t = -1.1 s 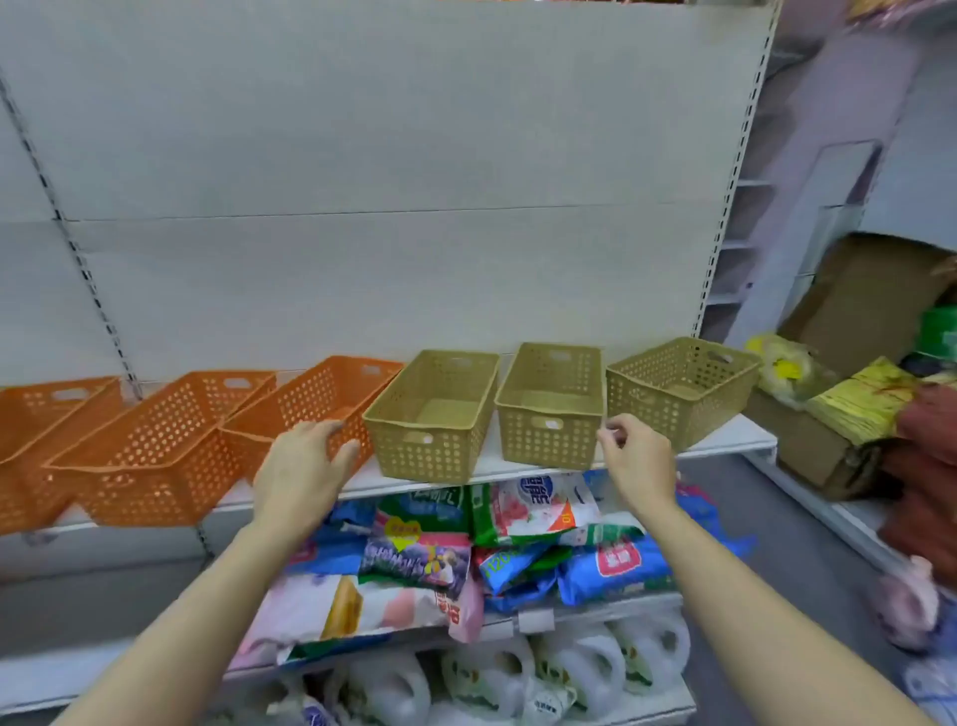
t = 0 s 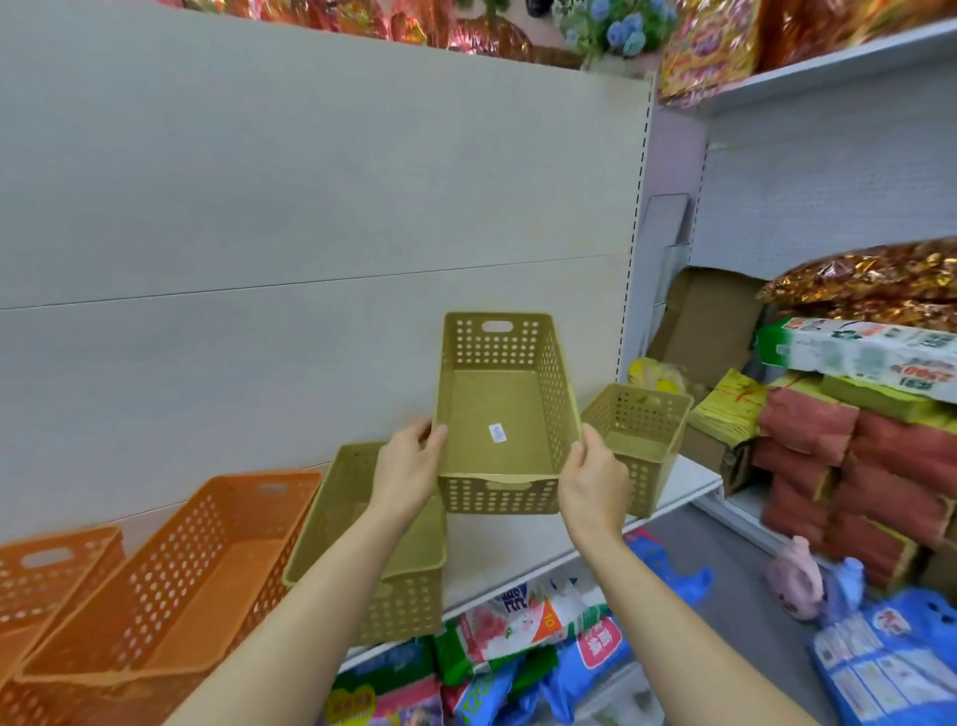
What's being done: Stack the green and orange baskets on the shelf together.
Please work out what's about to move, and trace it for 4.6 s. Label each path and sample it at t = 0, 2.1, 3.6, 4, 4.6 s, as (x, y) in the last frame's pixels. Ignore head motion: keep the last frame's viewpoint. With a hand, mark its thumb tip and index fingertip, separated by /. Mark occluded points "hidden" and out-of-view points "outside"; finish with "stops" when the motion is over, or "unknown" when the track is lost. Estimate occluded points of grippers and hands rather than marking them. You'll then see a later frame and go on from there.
green perforated plastic basket: (504, 413) (592, 429) (607, 437) stops
green perforated plastic basket: (637, 442) (594, 456) (601, 466) stops
green perforated plastic basket: (371, 539) (395, 490) (500, 383) (544, 399) (591, 417)
left hand: (441, 422)/(448, 433) (320, 493)/(326, 462) unknown
right hand: (580, 439)/(577, 420) (578, 444)/(616, 436) (558, 436)/(550, 389) unknown

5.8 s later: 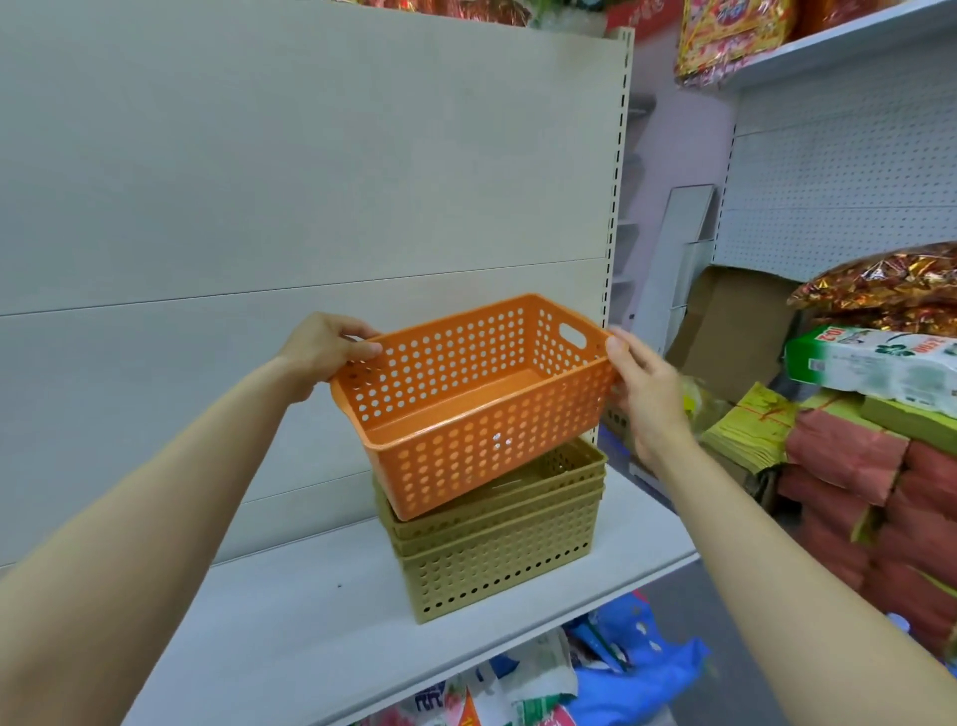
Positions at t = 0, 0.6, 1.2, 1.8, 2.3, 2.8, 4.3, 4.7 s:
orange perforated plastic basket: (476, 401) (485, 417) (493, 455) (482, 481) stops
orange perforated plastic basket: outside outside outside outside outside outside (187, 595) (518, 560)
orange perforated plastic basket: hidden hidden hidden hidden outside outside outside (156, 488)
left hand: (381, 350)/(385, 343) (370, 349)/(390, 357) (441, 470)/(417, 451) (379, 555)/(310, 489) outside outside outside outside
right hand: (615, 338)/(610, 327) (600, 381)/(603, 377) (597, 434)/(599, 420) (533, 457)/(548, 422) (193, 677)/(233, 615) outside outside/(120, 696) (617, 718)/(620, 653)

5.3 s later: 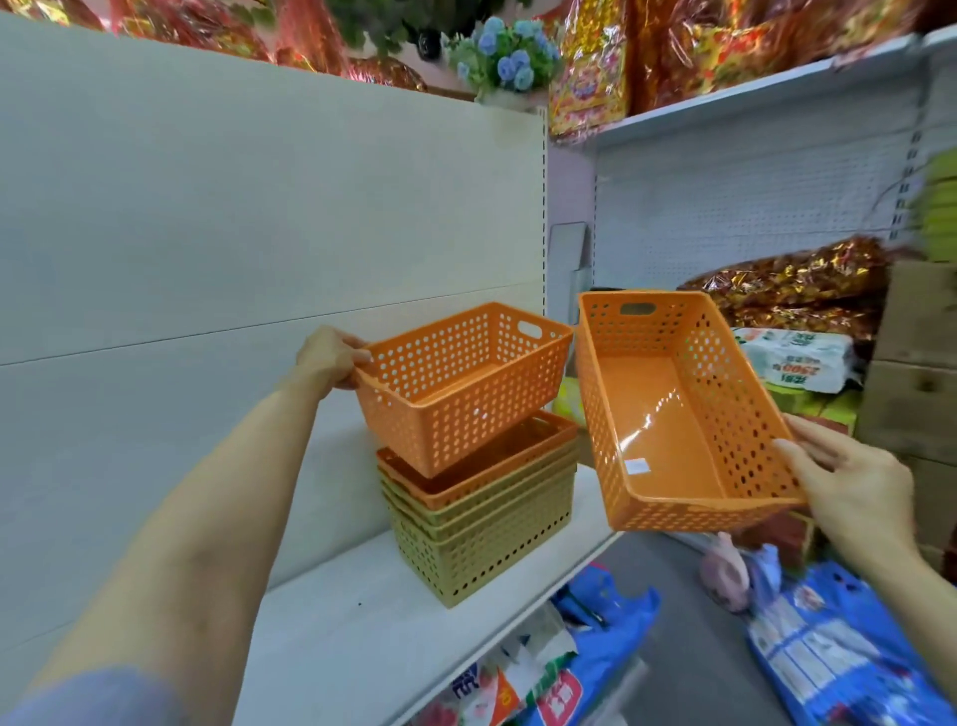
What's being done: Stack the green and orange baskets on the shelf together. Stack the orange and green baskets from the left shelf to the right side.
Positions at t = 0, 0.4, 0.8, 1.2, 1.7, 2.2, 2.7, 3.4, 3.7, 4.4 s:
orange perforated plastic basket: (683, 412) (680, 393) (613, 349) (489, 347) (476, 363) (480, 401) (487, 421) (454, 437) (440, 452) (440, 452)
orange perforated plastic basket: (464, 383) (478, 429) (477, 457) stops
left hand: (364, 361)/(367, 354) (387, 406)/(393, 402) (382, 345)/(390, 358) (378, 294)/(381, 312) (379, 364)/(374, 394) (392, 418)/(389, 442) (423, 433)/(405, 441) (385, 466)/(331, 471) (265, 628)/(186, 587) unknown
right hand: (774, 438)/(774, 412) (765, 415)/(769, 391) (701, 342)/(701, 326) (572, 303)/(572, 287) (567, 313)/(553, 305) (567, 358)/(555, 350) (576, 384)/(557, 399) (540, 400)/(542, 402) (410, 522)/(426, 482) outside

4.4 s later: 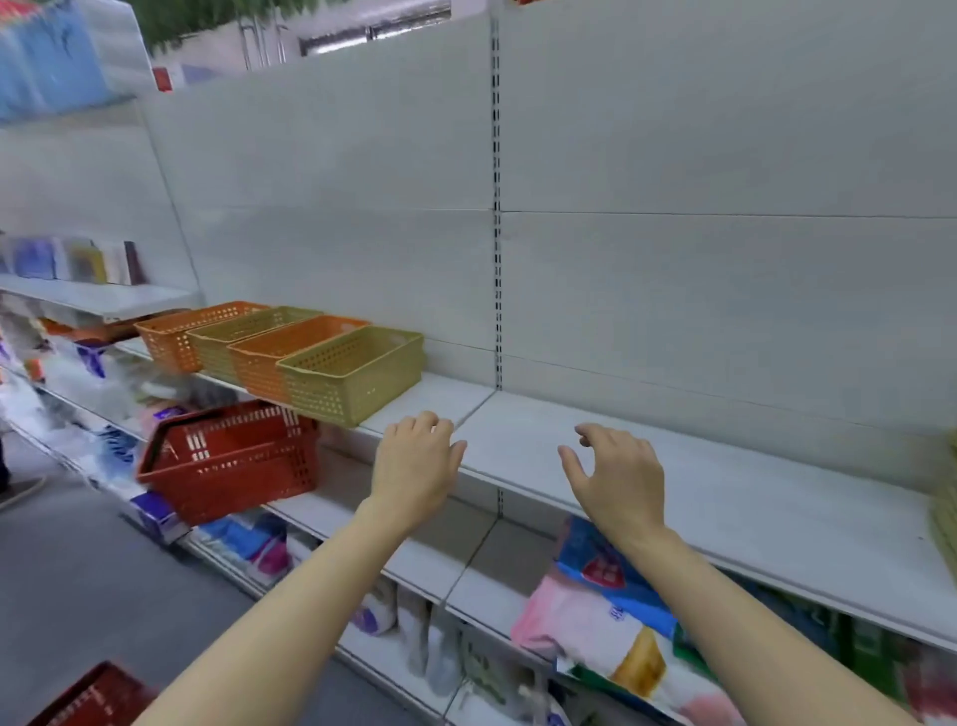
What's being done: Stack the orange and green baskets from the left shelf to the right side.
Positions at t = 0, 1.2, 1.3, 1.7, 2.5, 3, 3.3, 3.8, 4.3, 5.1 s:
green perforated plastic basket: (353, 373) (386, 392) (397, 395) (451, 381) (848, 437) outside outside outside outside outside
orange perforated plastic basket: (292, 355) (292, 355) (289, 353) (309, 359) (599, 355) outside outside outside outside outside
left hand: (453, 447)/(436, 453) (236, 353)/(229, 365) (243, 341)/(223, 352) (264, 363)/(240, 368) (511, 340)/(511, 320) (834, 227)/(839, 207) outside outside outside outside
right hand: (565, 448)/(577, 443) (367, 374)/(359, 380) (385, 376)/(378, 378) (416, 388)/(425, 376) (922, 566)/(943, 534) outside unknown

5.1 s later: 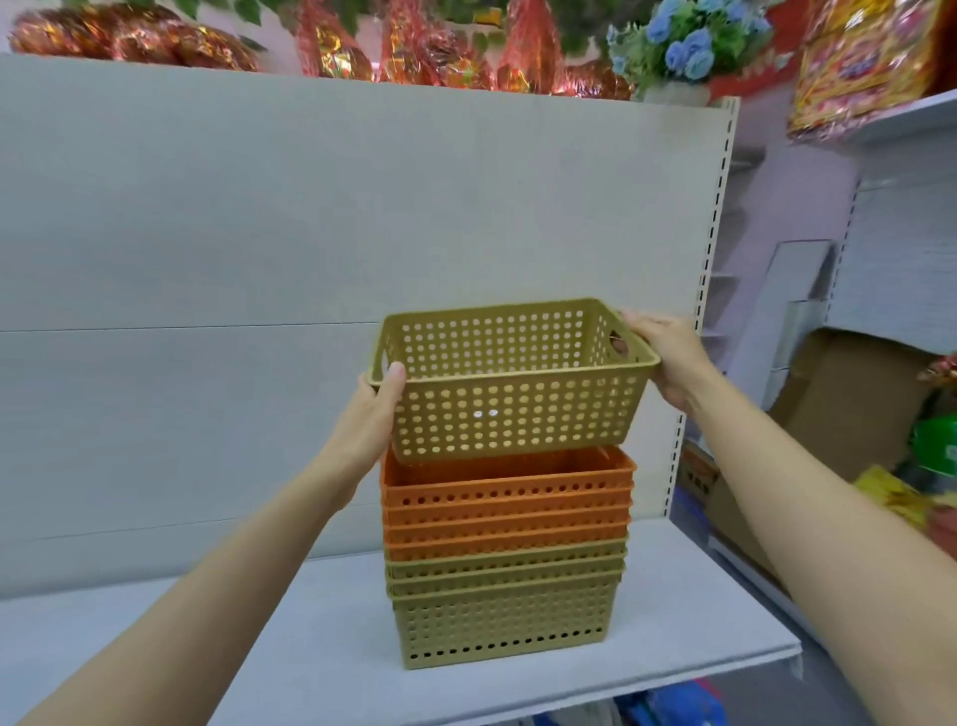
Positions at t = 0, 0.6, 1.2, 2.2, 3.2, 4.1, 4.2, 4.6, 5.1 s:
green perforated plastic basket: (510, 379) (507, 427) (497, 457) stops
left hand: (398, 360)/(419, 368) (409, 421)/(412, 441) (358, 493)/(322, 447) outside unknown
right hand: (617, 320)/(607, 331) (622, 390)/(608, 388) (496, 465)/(526, 425) outside outside outside outside outside outside

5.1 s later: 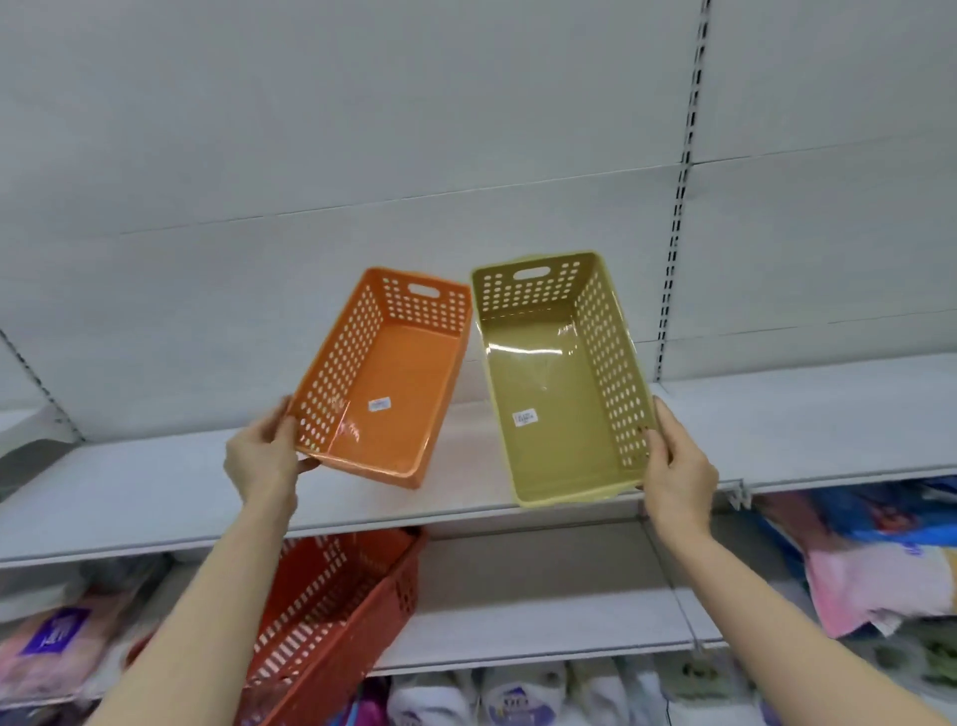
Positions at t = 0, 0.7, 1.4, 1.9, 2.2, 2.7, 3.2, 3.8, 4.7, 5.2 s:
green perforated plastic basket: (564, 377) outside outside outside outside outside outside outside outside outside
orange perforated plastic basket: (384, 376) (866, 252) outside outside outside outside stops
left hand: (293, 419)/(288, 398) (754, 278)/(747, 258) outside outside outside outside outside outside outside outside
right hand: (652, 432)/(654, 398) outside outside outside outside outside outside outside outside outside

